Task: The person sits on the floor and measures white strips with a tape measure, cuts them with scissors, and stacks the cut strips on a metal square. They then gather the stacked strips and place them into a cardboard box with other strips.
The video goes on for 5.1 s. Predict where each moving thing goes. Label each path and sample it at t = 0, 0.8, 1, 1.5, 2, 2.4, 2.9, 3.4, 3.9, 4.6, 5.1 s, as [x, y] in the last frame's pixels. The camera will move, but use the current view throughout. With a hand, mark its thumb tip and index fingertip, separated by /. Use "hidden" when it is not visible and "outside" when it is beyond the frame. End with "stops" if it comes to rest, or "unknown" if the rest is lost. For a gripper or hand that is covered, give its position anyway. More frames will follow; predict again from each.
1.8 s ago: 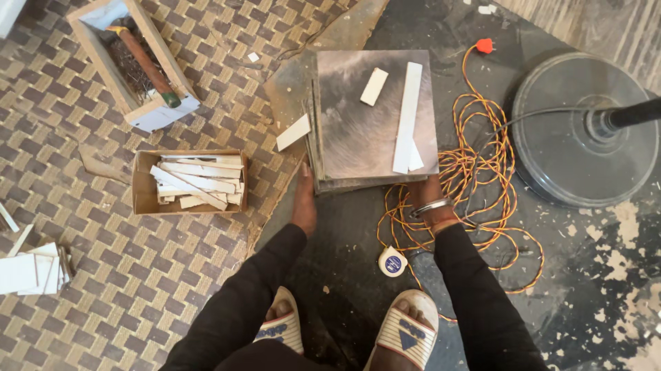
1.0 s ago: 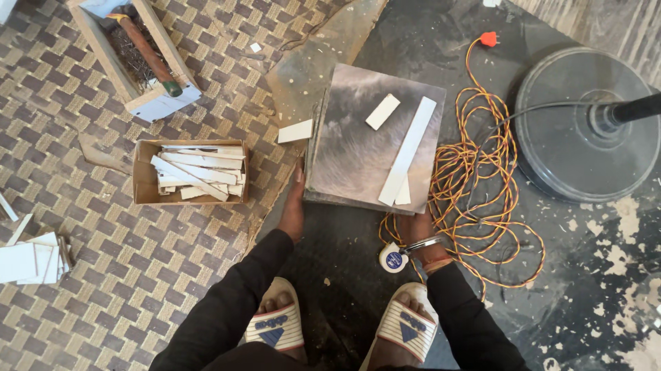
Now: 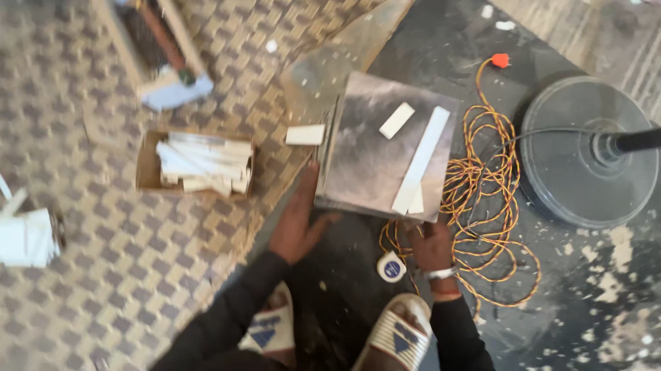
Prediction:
small stack of grey marbled square panels: [389, 146] [381, 144] [381, 144] [384, 143] [384, 142] [384, 145] [393, 140] [391, 141] [391, 141] [383, 146] [337, 162]
long white strip: [420, 160] [420, 160] [420, 160] [420, 160] [420, 160] [420, 160] [420, 160] [420, 160] [420, 160] [420, 160] [371, 180]
short white strip: [397, 120] [397, 120] [397, 120] [397, 120] [397, 120] [397, 120] [397, 120] [397, 120] [397, 120] [397, 120] [342, 139]
short white offcut: [416, 201] [416, 201] [416, 201] [416, 201] [416, 201] [416, 201] [416, 201] [416, 201] [416, 201] [416, 201] [367, 228]
left hand: [337, 216]/[315, 164] [323, 210]/[308, 166] [319, 209]/[309, 169] [327, 218]/[310, 173] [318, 209]/[307, 174] [317, 213]/[310, 176] [333, 214]/[314, 177] [327, 211]/[314, 173] [316, 210]/[310, 179] [330, 153]/[313, 136] [296, 166]/[277, 148]
right hand: [407, 225]/[410, 210] [395, 223]/[408, 218] [394, 224]/[413, 213] [392, 226]/[413, 212] [391, 223]/[404, 209] [397, 222]/[412, 205] [407, 220]/[419, 211] [385, 213]/[405, 192] [382, 210]/[395, 195] [437, 180]/[440, 160] [368, 209]/[392, 174]

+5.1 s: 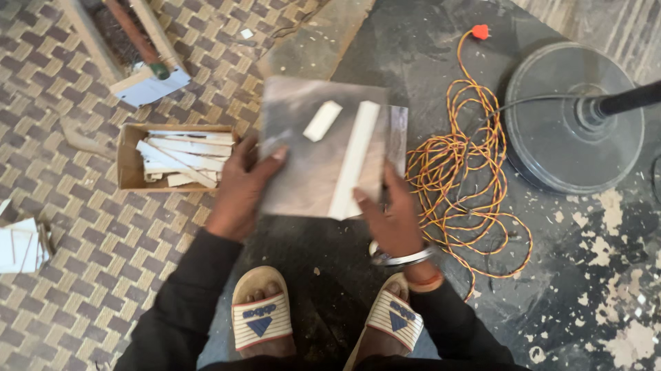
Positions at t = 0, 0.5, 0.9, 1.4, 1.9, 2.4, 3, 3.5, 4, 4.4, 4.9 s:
small stack of grey marbled square panels: [322, 147] [248, 198] [183, 270] [157, 295] [119, 268] [122, 266] [118, 267] [113, 274] [128, 268] [122, 273] [93, 278]
long white strip: [354, 160] [289, 199] [215, 256] [176, 276] [143, 247] [149, 247] [150, 249] [158, 285] [155, 296] [155, 295] [141, 311]
short white strip: [322, 121] [243, 170] [164, 252] [134, 280] [102, 249] [106, 247] [110, 244] [140, 253] [163, 263] [160, 265] [154, 271]
short white offcut: [353, 208] [303, 248] [247, 290] [205, 295] [168, 274] [173, 274] [168, 272] [140, 309] [122, 305] [124, 304] [94, 319]
left hand: [280, 154]/[261, 138] [208, 206]/[209, 191] [152, 294]/[156, 278] [120, 317]/[127, 307] [75, 294]/[68, 295] [121, 289]/[102, 296] [178, 298]/[188, 292] [135, 304]/[131, 289] [125, 273]/[98, 273] [127, 287]/[131, 278] [92, 298]/[90, 293]
right hand: [356, 191]/[378, 155] [303, 235]/[322, 180] [245, 277]/[241, 220] [252, 296]/[232, 264] [268, 284]/[254, 264] [247, 254]/[233, 234] [114, 231]/[99, 188] [175, 236]/[197, 217] [202, 259]/[217, 242] [189, 268]/[188, 239] [199, 277]/[199, 237]

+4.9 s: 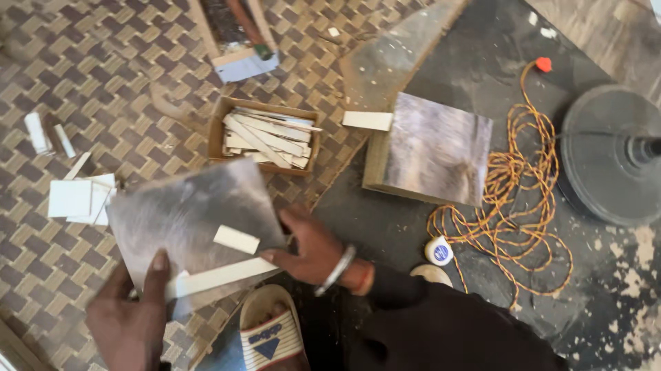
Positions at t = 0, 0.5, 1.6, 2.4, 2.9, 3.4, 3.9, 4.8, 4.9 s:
small stack of grey marbled square panels: [196, 235] [472, 143] [455, 144] stops
long white strip: [222, 276] [436, 183] [457, 178] stops
short white strip: [237, 239] [472, 161] [490, 158] stops
short white offcut: [180, 277] [407, 162] [433, 162] stops
left hand: [159, 260]/[151, 257] [389, 141]/[362, 138] [376, 184]/[370, 135] [354, 203]/[351, 159] [301, 233]/[307, 208] [330, 278]/[335, 257] [343, 276]/[346, 256] [365, 286]/[368, 265] [367, 287]/[371, 266]
right hand: [267, 253]/[267, 216] [466, 185]/[466, 173] [444, 212]/[461, 195] [411, 199]/[427, 193] [405, 198]/[411, 195] [409, 199]/[415, 193] [424, 204]/[433, 195] [439, 203]/[453, 201] [438, 200]/[452, 202]

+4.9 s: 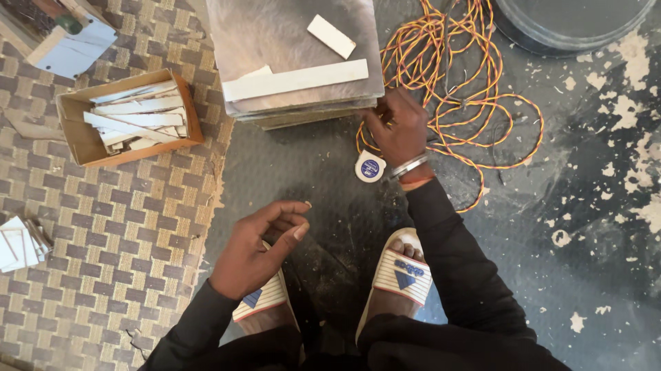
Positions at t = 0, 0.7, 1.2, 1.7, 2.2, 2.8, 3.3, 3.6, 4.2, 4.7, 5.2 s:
long white strip: [295, 80] [295, 80] [295, 80] [295, 80] [295, 80] [295, 80] [303, 93] [302, 96] [303, 93] [310, 91] [328, 87]
short white strip: [330, 36] [330, 36] [330, 36] [330, 36] [330, 36] [332, 35] [332, 45] [350, 74] [353, 79] [358, 74] [375, 72]
short white offcut: [259, 72] [259, 72] [259, 72] [259, 72] [259, 72] [259, 72] [269, 86] [265, 87] [263, 87] [274, 86] [290, 86]
left hand: [300, 231]/[303, 208] [299, 230]/[304, 208] [301, 228]/[306, 208] [304, 228]/[307, 209] [255, 129]/[206, 83] [262, 110]/[231, 62] [264, 107]/[257, 81] [260, 109]/[252, 84] [254, 108]/[248, 88] [265, 109]/[256, 82] [275, 108]/[272, 83]
right hand: [362, 109]/[378, 105] [365, 101]/[384, 95] [366, 96]/[387, 97] [363, 103]/[389, 90] [372, 93]/[386, 71] [359, 90]/[359, 48] [345, 86]/[352, 25] [360, 107]/[358, 61] [362, 112]/[358, 70] [373, 102]/[373, 62] [390, 91]/[391, 62]

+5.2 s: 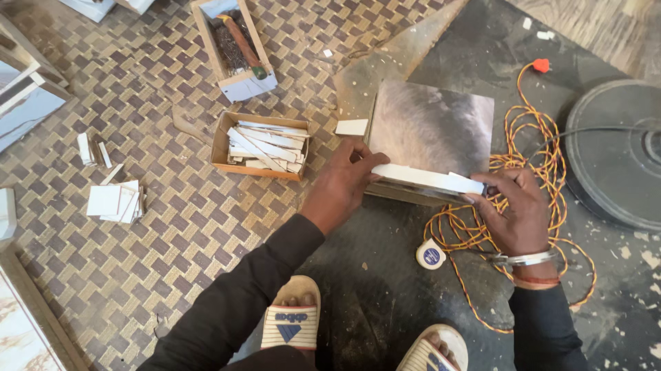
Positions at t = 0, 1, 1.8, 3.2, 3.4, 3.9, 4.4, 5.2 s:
medium white strip: [351, 128] [351, 128] [351, 128] [344, 140] [347, 163] stops
white and blue tape measure: [431, 255] [431, 255] [431, 255] [431, 255] [429, 255] [410, 276] [514, 198] [524, 180]
left hand: [375, 177]/[383, 160] [363, 178]/[367, 158] [377, 195]/[345, 135] [324, 150]/[332, 144] [319, 196]/[326, 200] [388, 266]/[386, 256] [376, 148]/[377, 154] [370, 141]/[349, 149]
right hand: [467, 199]/[476, 178] [467, 203]/[474, 184] [488, 200]/[505, 167] [473, 201]/[460, 190] [416, 258]/[445, 237] [396, 292]/[413, 254] [502, 211]/[487, 182] [500, 179]/[496, 175]

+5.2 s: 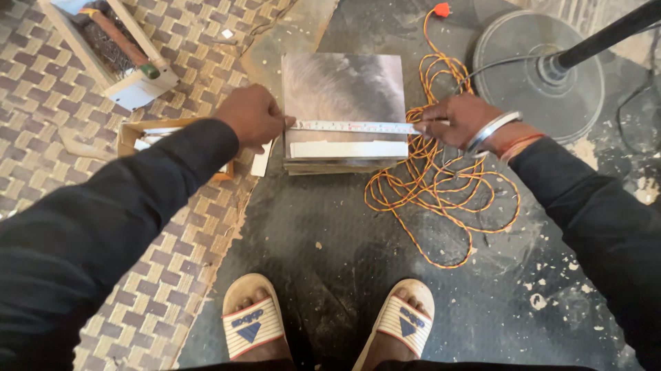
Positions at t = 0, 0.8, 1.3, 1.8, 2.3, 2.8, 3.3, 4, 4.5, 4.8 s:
white and blue tape measure: [442, 128] [431, 125] [431, 124] [436, 124] [461, 122] [487, 123] [483, 123] [478, 124] [468, 126] [466, 125]
left hand: [295, 120]/[276, 133] [287, 126]/[270, 130] [288, 128]/[272, 133] [290, 128]/[277, 134] [292, 129]/[275, 134] [287, 128]/[272, 134] [286, 129]/[274, 134] [279, 128]/[269, 132] [270, 128]/[259, 141] [269, 127]/[257, 144]
right hand: [426, 129]/[422, 126] [416, 128]/[405, 126] [416, 128]/[407, 125] [418, 125]/[409, 122] [442, 123]/[436, 120] [469, 127]/[465, 128] [466, 126]/[460, 125] [465, 124]/[458, 126] [457, 124]/[450, 125] [456, 123]/[450, 126]

